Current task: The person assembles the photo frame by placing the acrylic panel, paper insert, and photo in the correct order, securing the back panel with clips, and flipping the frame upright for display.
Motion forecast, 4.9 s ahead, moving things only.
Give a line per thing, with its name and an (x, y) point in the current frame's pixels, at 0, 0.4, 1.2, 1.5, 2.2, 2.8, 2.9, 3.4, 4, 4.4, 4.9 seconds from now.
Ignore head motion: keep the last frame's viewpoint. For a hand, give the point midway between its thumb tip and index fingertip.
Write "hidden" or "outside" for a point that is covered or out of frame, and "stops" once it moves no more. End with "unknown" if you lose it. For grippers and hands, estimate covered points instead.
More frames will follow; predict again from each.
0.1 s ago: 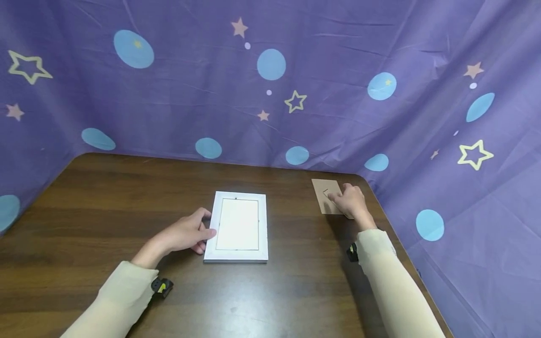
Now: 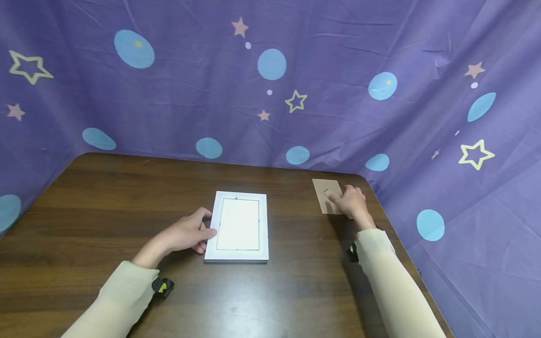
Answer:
brown frame back panel with stand: (329, 196) (329, 196) (328, 196) (326, 197) (324, 198) (311, 194) (301, 194) (270, 199) (247, 213) (244, 217) (242, 219)
right hand: (332, 190) (331, 199) (331, 201) (329, 200) (329, 197) (316, 193) (307, 192) (276, 198) (255, 210) (251, 213) (249, 214)

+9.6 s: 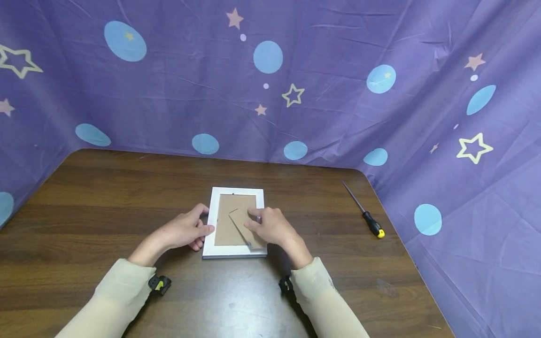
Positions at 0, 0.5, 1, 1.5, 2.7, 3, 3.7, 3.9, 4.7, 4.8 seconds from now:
black and yellow screwdriver: (363, 212) (363, 212) (363, 212) (363, 212) (365, 212) (353, 205) (283, 207) (281, 205) stops
right hand: (239, 215) (238, 215) (239, 215) (239, 215) (362, 217) (349, 209) (275, 209) (274, 209) stops

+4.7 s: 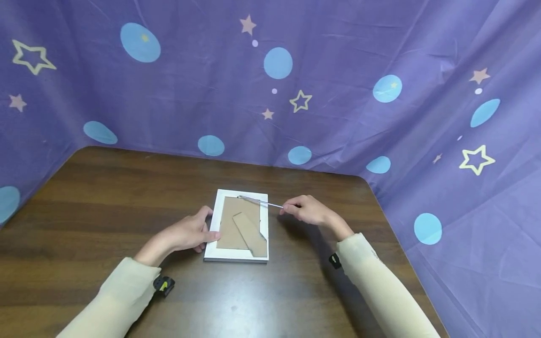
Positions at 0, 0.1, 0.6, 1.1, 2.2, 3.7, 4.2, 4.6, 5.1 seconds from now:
black and yellow screwdriver: (284, 207) (283, 207) (282, 205) (279, 203) (276, 199) (267, 182) (263, 181) (259, 184) (257, 195)
right hand: (275, 211) (276, 210) (278, 210) (277, 210) (275, 205) (272, 183) (267, 181) (260, 184) unknown

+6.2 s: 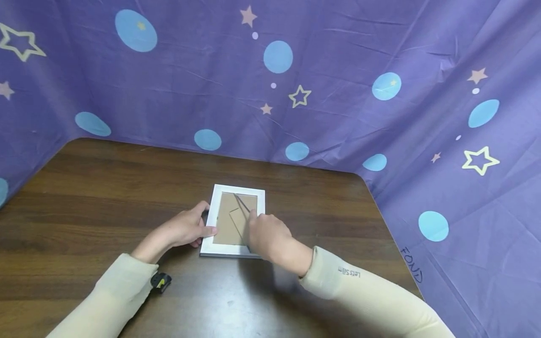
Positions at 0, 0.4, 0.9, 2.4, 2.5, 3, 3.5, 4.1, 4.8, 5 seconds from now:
black and yellow screwdriver: (252, 214) (248, 218) (246, 222) (268, 207) (269, 203) (262, 198) (247, 195) (239, 193) (227, 192) (234, 195)
right hand: (251, 222) (249, 225) (245, 229) (261, 210) (262, 208) (257, 203) (244, 199) (239, 192) (224, 186) (229, 191)

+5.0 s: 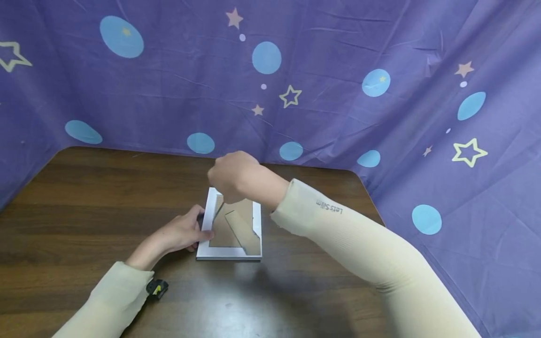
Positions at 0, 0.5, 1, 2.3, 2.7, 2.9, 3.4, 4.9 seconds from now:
black and yellow screwdriver: (227, 197) (239, 200) (250, 207) (260, 216) (261, 219) (262, 220) (262, 223) (265, 218)
right hand: (222, 194) (238, 200) (242, 209) (253, 219) (255, 221) (255, 223) (256, 225) (257, 220)

